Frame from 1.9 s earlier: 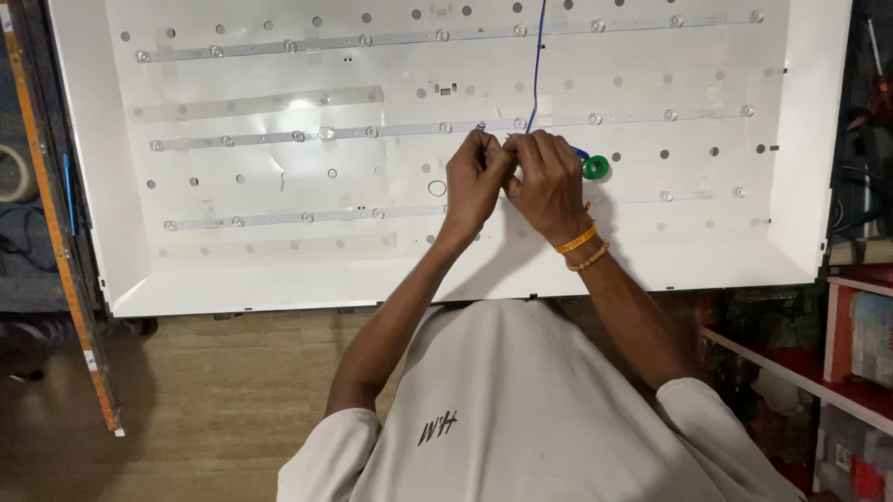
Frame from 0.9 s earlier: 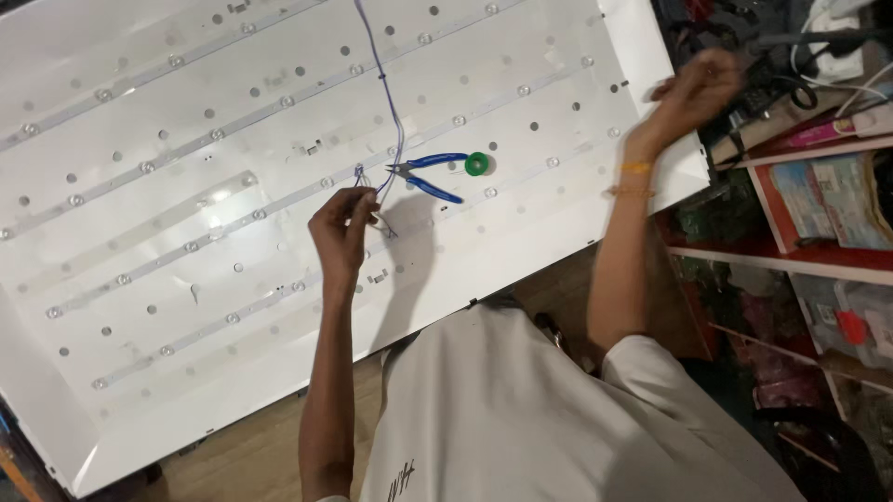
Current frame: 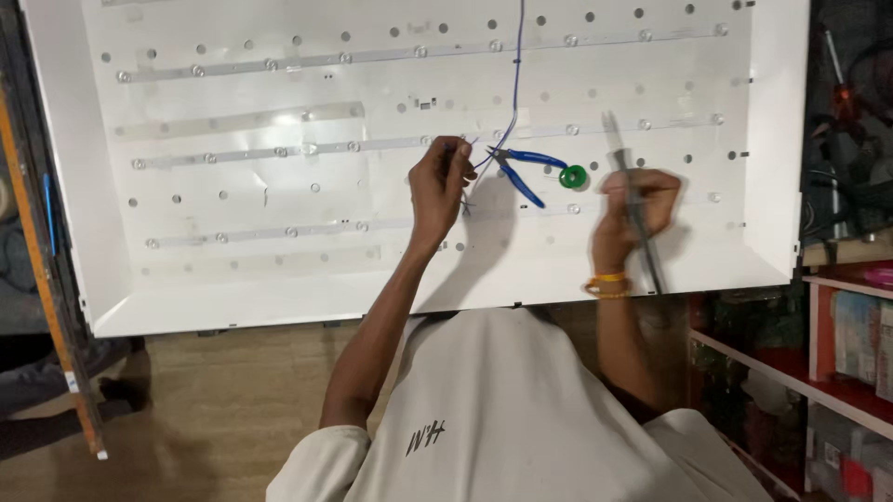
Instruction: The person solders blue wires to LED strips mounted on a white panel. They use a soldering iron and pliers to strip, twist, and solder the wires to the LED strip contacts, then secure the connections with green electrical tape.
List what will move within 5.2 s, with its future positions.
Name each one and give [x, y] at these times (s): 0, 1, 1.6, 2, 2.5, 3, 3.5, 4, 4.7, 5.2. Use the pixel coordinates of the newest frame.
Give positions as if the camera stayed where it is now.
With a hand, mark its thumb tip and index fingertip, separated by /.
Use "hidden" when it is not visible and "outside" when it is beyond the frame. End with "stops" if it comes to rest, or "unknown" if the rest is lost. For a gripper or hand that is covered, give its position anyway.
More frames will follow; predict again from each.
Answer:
grey soldering iron: [632, 199] [531, 206] [532, 209] [539, 206] [532, 183] [627, 178] [769, 368] [562, 226] [551, 214] [553, 214]
left hand: [464, 144]/[467, 149] [482, 143]/[480, 149] [485, 145]/[472, 159] [485, 148]/[476, 158] [495, 163]/[484, 169] [476, 157]/[475, 162] [486, 153]/[487, 146] [489, 153]/[490, 154] [496, 152]/[491, 153] [499, 156]/[491, 156]
right hand: [625, 177]/[640, 173] [507, 182]/[518, 169] [508, 183]/[518, 170] [520, 180]/[526, 165] [504, 158]/[512, 151] [592, 136]/[604, 130] [796, 281]/[800, 283] [542, 199]/[554, 184] [523, 184]/[530, 169] [525, 185]/[530, 171]

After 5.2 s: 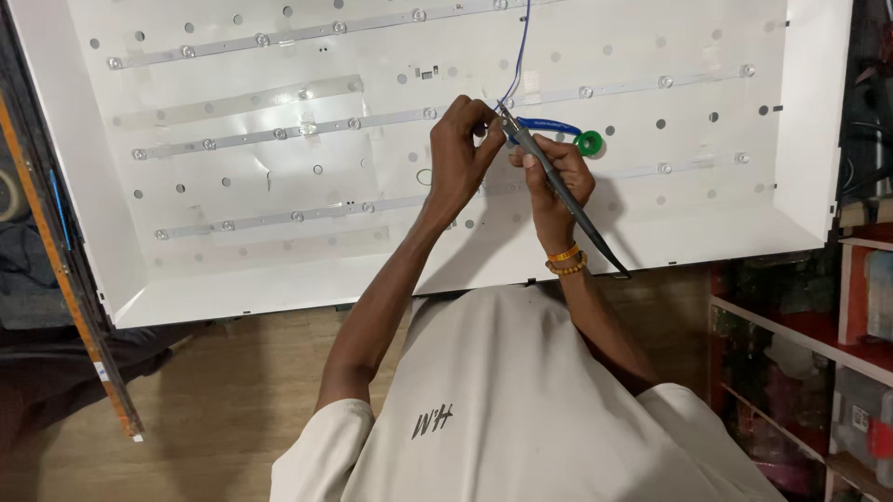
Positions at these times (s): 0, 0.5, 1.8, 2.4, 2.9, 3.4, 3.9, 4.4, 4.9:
grey soldering iron: [558, 184] [559, 185] [716, 131] outside outside outside hidden hidden hidden
long blue and white wire: [520, 61] [522, 62] [529, 75] [533, 64] [536, 57] [546, 52] [556, 64] [552, 69] [549, 84]
left hand: [500, 126]/[491, 127] [499, 123]/[492, 127] [460, 116]/[465, 125] [466, 109]/[468, 110] [455, 111]/[452, 109] [455, 108]/[452, 102] [500, 115]/[499, 106] [470, 128]/[469, 114] [479, 174]/[462, 183]
right hand: [528, 156]/[533, 141] [532, 153]/[536, 138] [695, 106]/[706, 97] outside outside outside [630, 118]/[633, 100] [509, 133]/[503, 124] [520, 157]/[515, 144]

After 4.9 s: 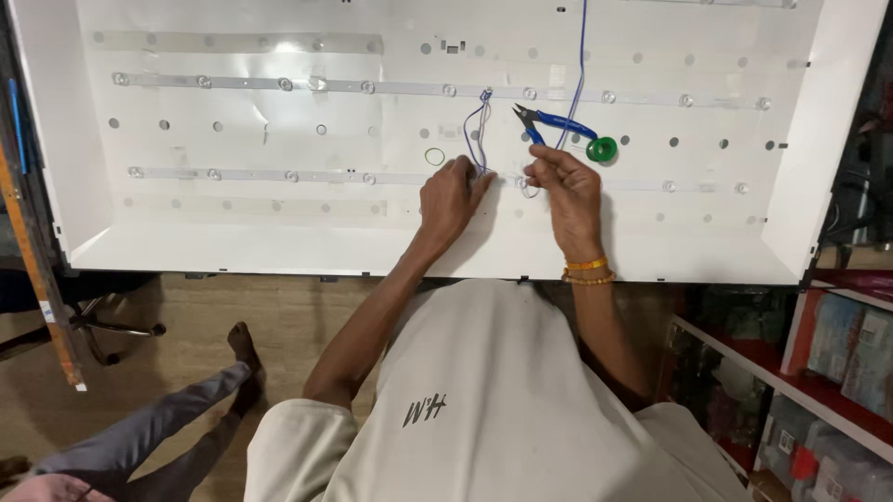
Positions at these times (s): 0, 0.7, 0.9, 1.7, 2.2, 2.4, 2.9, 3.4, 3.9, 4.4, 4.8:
short blue and white wire leads: [474, 128] [480, 129] [494, 120] [506, 109] [503, 108] [496, 124] stops
left hand: [489, 173]/[469, 180] [480, 166]/[476, 165] [491, 172]/[492, 162] [479, 154]/[484, 155] [497, 150]/[498, 157] [492, 152]/[495, 151] [494, 153]/[500, 149] [496, 153]/[500, 152] [493, 154]/[495, 155] [493, 148]/[497, 150] [492, 146]/[493, 151]
right hand: [536, 164]/[532, 149] [501, 180]/[500, 170] [511, 158]/[507, 147] [518, 135]/[512, 128] [519, 131]/[515, 125] [517, 156]/[516, 148] [506, 158]/[509, 158] [505, 158]/[509, 158] [505, 160]/[509, 158] [507, 157]/[508, 150] [505, 153]/[508, 146]

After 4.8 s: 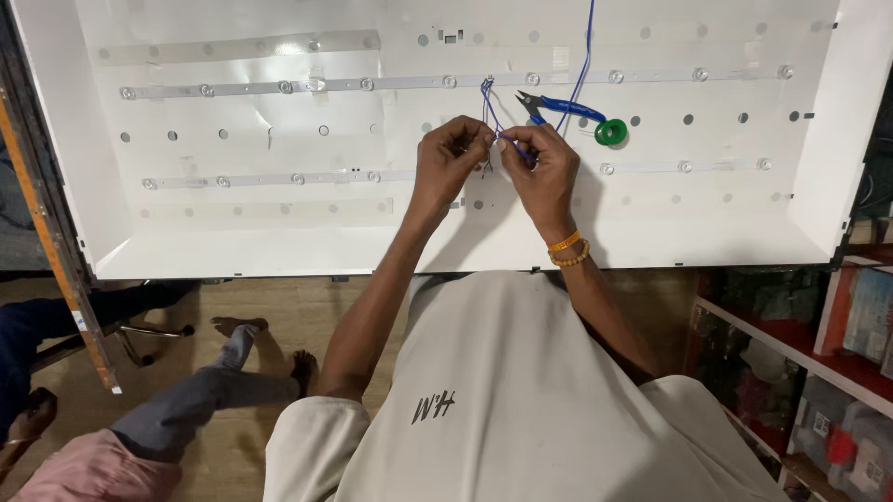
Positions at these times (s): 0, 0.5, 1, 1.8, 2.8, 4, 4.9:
long blue and white wire: [582, 84] [589, 80] [599, 74] [584, 73] [590, 79] [586, 82] [582, 82]
left hand: [488, 136]/[490, 142] [483, 135]/[485, 137] [470, 125]/[476, 140] [473, 145]/[480, 121] [486, 138]/[482, 144] [485, 150]/[488, 128] [489, 152]/[492, 137]

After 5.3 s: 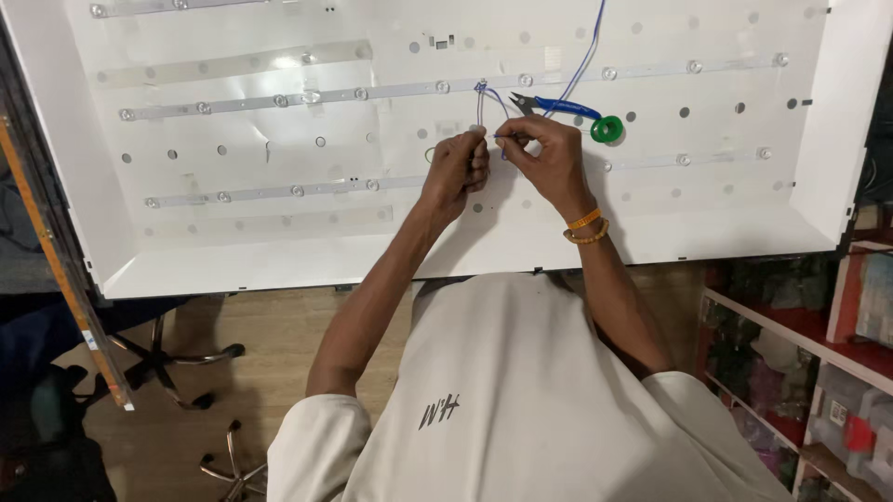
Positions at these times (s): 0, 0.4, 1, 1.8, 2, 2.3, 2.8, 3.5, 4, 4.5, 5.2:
long blue and white wire: [578, 75] [574, 72] [561, 72] [551, 74] [551, 73] [553, 77] [550, 78] [570, 81] [574, 82] stops
left hand: [476, 124]/[480, 152] [484, 144]/[488, 128] [477, 128]/[486, 133] [497, 137]/[503, 132] [501, 133]/[505, 138] [499, 135]/[497, 148] [492, 132]/[499, 139] [496, 136]/[503, 139] [496, 139]/[502, 141] [494, 136]/[496, 140] [477, 139]/[476, 138]
right hand: [501, 139]/[499, 130] [502, 140]/[500, 129] [515, 131]/[517, 126] [534, 129]/[539, 127] [536, 131]/[540, 129] [532, 126]/[536, 118] [509, 138]/[512, 130] [511, 140]/[513, 134] [509, 145]/[512, 141] [504, 144]/[508, 127] [500, 139]/[499, 131]

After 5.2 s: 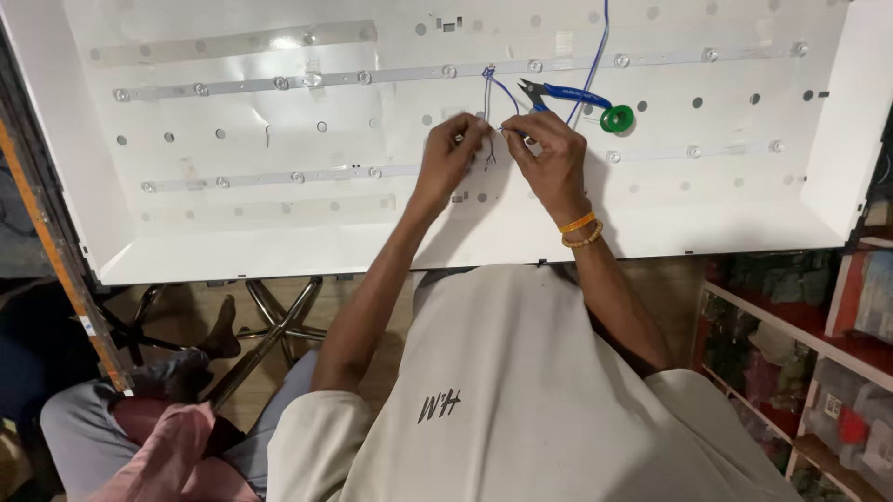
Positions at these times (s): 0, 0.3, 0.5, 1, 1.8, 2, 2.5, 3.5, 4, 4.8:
left hand: [484, 130]/[482, 129] [477, 145]/[493, 119] [485, 141]/[485, 137] [485, 142]/[492, 119] [484, 146]/[496, 126] [492, 135]/[491, 142] [491, 144]/[502, 124] [507, 133]/[503, 109] [519, 122]/[519, 111] [526, 130]/[522, 125]
right hand: [508, 131]/[507, 122] [509, 133]/[507, 123] [505, 138]/[501, 128] [506, 136]/[506, 126] [509, 137]/[509, 126] [508, 139]/[507, 129] [513, 137]/[512, 127] [537, 123]/[529, 114] [531, 134]/[528, 119] [556, 125]/[564, 116]

